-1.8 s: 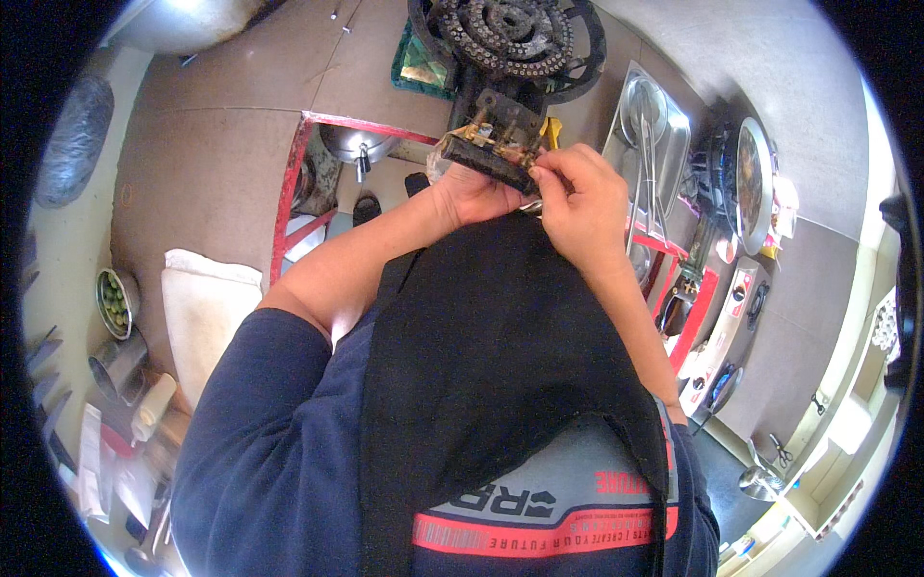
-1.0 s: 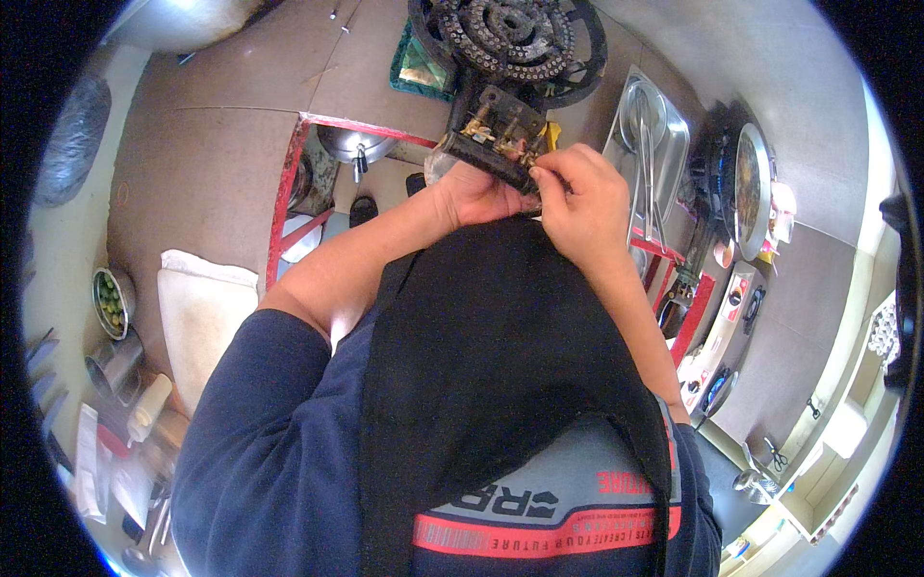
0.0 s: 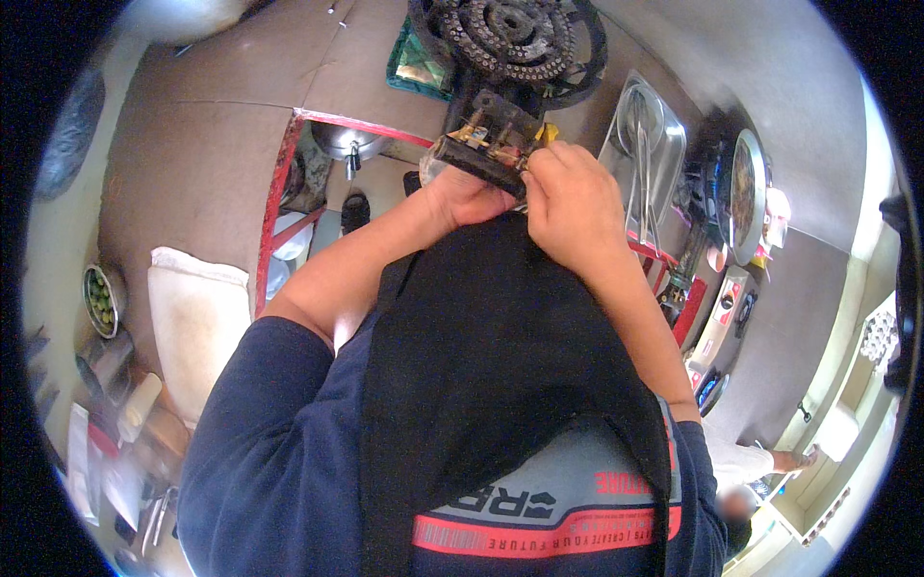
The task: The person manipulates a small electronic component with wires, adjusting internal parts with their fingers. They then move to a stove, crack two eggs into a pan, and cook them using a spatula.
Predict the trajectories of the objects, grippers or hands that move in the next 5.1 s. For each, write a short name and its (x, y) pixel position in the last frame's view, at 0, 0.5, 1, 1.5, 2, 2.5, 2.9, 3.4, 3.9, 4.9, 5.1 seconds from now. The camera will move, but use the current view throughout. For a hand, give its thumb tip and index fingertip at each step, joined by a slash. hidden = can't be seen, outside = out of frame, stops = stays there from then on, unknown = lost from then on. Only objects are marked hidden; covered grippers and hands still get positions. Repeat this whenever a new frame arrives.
cast-iron gas burner with valve assembly: (501, 78) (501, 77) (502, 78) (503, 79) (503, 77) (501, 75) (504, 76) (503, 75) (502, 76) (513, 55) (513, 55)
left hand: (509, 140)/(537, 136) (510, 142)/(538, 139) (516, 144)/(541, 140) (512, 149)/(538, 140) (512, 139)/(541, 140) (514, 146)/(541, 138) (514, 147)/(539, 143) (516, 144)/(540, 140) (514, 153)/(536, 145) (312, 69)/(306, 65) (318, 68)/(314, 64)
right hand: (533, 178)/(538, 174) (541, 180)/(544, 173) (540, 182)/(542, 175) (528, 178)/(537, 175) (537, 176)/(542, 167) (531, 181)/(540, 179) (536, 185)/(542, 179) (535, 177)/(546, 180) (526, 185)/(541, 190) (491, 201)/(505, 203) (503, 213)/(514, 211)

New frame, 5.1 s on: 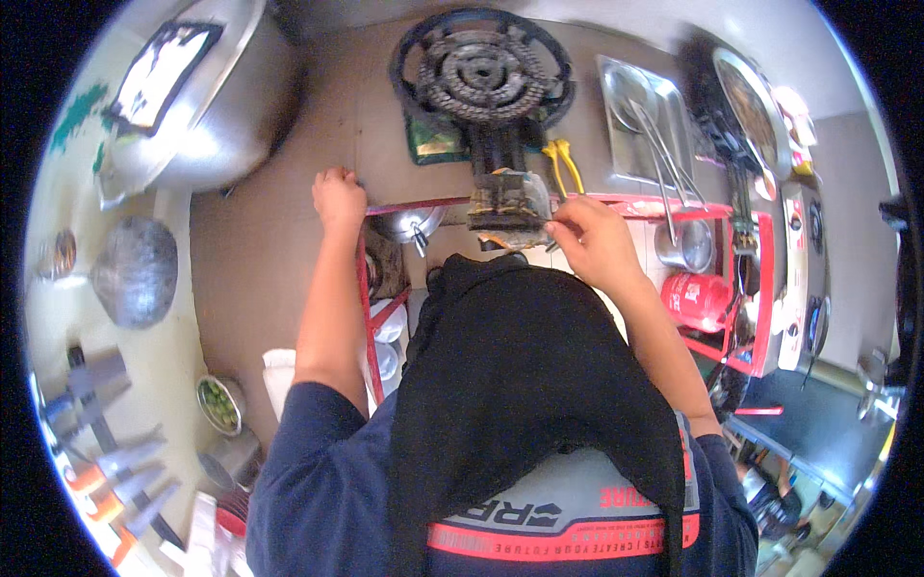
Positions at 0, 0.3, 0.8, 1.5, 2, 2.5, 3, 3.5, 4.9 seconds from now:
white cleaning rag: hidden hidden (786, 312) (786, 312) (786, 312) (775, 316) (759, 322) (729, 350) (790, 349)
left hand: (353, 172)/(349, 170) (516, 205)/(512, 201) (501, 177)/(505, 160) (648, 259)/(640, 246) (620, 282)/(608, 273) (689, 326)/(679, 311) (740, 344)/(740, 325) (716, 331)/(704, 327) (758, 305)/(754, 299)
right hand: (546, 229)/(555, 223) (546, 231)/(552, 218) (812, 460)/(814, 461) (678, 318)/(676, 313) (702, 338)/(705, 334) (764, 314)/(775, 313) (764, 314)/(762, 301) (721, 335)/(710, 322) (772, 354)/(775, 349)

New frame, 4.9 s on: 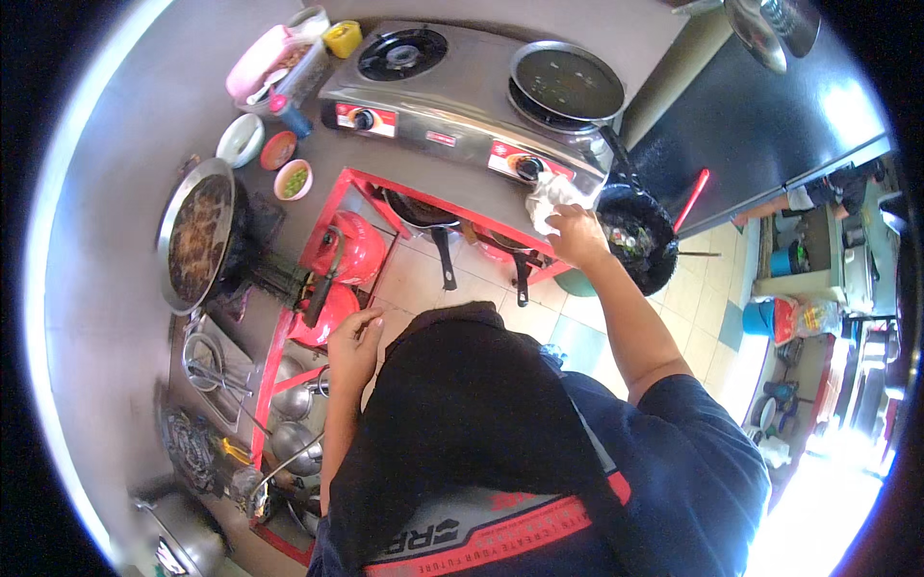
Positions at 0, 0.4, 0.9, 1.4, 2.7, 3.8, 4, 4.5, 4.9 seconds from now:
slotted metal spatula: (220, 383) (220, 383) (220, 383) (220, 383) (139, 275) (669, 190) (663, 164) (625, 174) (536, 210)
left hand: (378, 322)/(376, 316) (398, 303)/(401, 293) (323, 281)/(328, 272) (251, 405)/(250, 422) (235, 388)/(230, 382) (405, 171)/(450, 183) (397, 108)/(469, 120) (459, 137)/(472, 163) (527, 231)/(527, 223)
right hand: (550, 232)/(547, 221) (525, 248)/(532, 221) (468, 250)/(474, 261) (456, 232)/(459, 233) (425, 260)/(401, 243) (616, 246)/(616, 250) (620, 224)/(618, 227) (582, 229)/(585, 238) (541, 249)/(544, 249)

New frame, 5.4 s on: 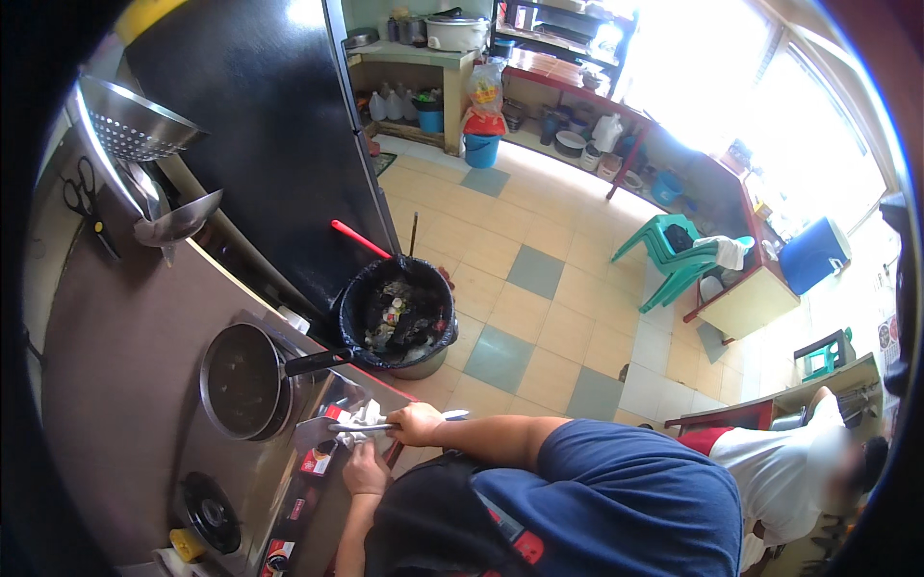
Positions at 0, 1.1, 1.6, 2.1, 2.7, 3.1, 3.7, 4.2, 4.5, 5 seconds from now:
slotted metal spatula: (344, 428) (332, 417) (336, 408) (329, 363) (233, 402) (214, 381) (185, 357) (184, 388) (193, 400) (191, 394)
white egg: hidden hidden hidden hidden (220, 403) (216, 389) (226, 379) (232, 386) stops
right hand: (392, 435)/(391, 426) (376, 432)/(378, 427) (381, 436)/(384, 433) (374, 405)/(371, 401) (298, 403)/(265, 390) (287, 391)/(252, 379) (235, 367)/(236, 352) (230, 387)/(231, 373) (237, 388)/(235, 378) (234, 381)/(225, 375)

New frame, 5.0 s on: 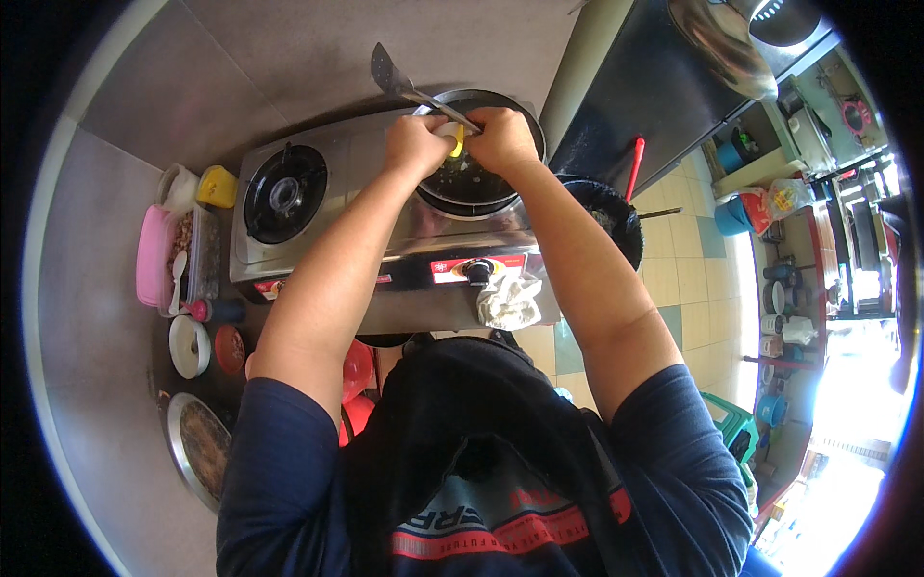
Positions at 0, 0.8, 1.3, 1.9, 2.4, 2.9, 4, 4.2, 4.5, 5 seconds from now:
slotted metal spatula: (414, 95) (408, 81) (422, 81) (395, 80) (619, 118) (620, 174) (484, 141) (498, 131) (508, 52) (464, 46)
white egg: (455, 133) (445, 117) hidden hidden (628, 177) hidden hidden hidden hidden hidden
white egg: hidden hidden hidden hidden hidden hidden (450, 128) (455, 125) (479, 110) (497, 109)
left hand: (451, 137)/(445, 120) (449, 125)/(437, 102) (322, 206)/(316, 186) unknown
right hand: (470, 135)/(465, 121) (464, 125)/(461, 107) (480, 127)/(476, 106) (467, 127)/(461, 107) (646, 174)/(653, 154) (625, 233)/(624, 231) (548, 218)/(544, 182) (548, 206)/(543, 172) (534, 130)/(542, 128) (513, 111)/(515, 101)

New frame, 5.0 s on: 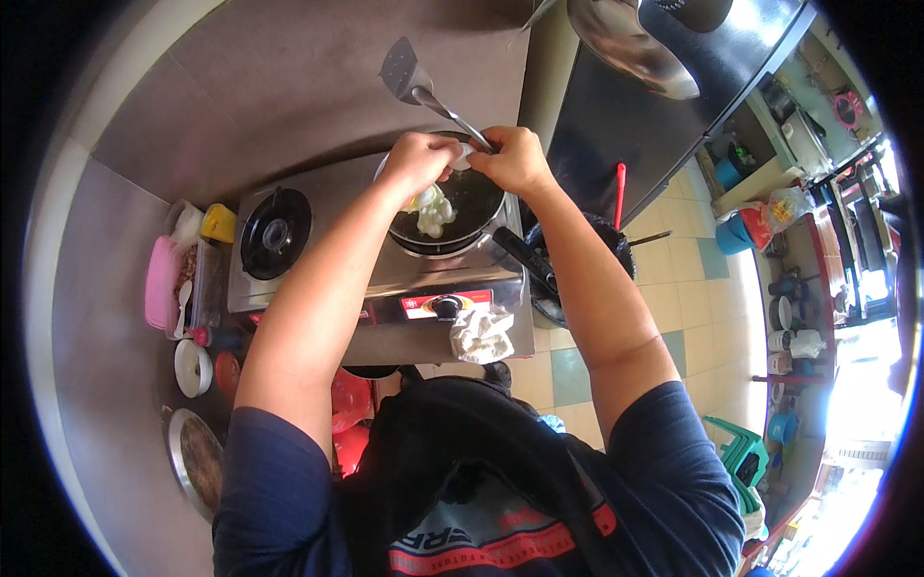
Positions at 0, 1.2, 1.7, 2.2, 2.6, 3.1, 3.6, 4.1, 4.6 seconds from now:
slotted metal spatula: (424, 97) (404, 129) (409, 126) (410, 126) (426, 120) (502, 110) (585, 208) (620, 213) (649, 226)
white egg: (461, 156) hidden (458, 168) (461, 168) (454, 160) (451, 161) (454, 155) (502, 136) (641, 227)
left hand: (462, 148)/(463, 151) (460, 164)/(445, 162) (459, 162)/(449, 160) (459, 165)/(451, 155) (456, 165)/(446, 149) (447, 165)/(454, 145) (450, 150)/(463, 143) (495, 143)/(511, 133) (626, 239)/(650, 219)
right hand: (473, 157)/(478, 146) (463, 168)/(464, 151) (470, 164)/(467, 152) (472, 160)/(471, 149) (476, 153)/(478, 147) (537, 165)/(538, 162) (608, 248)/(613, 247) (618, 252)/(620, 253) (639, 269)/(636, 276)

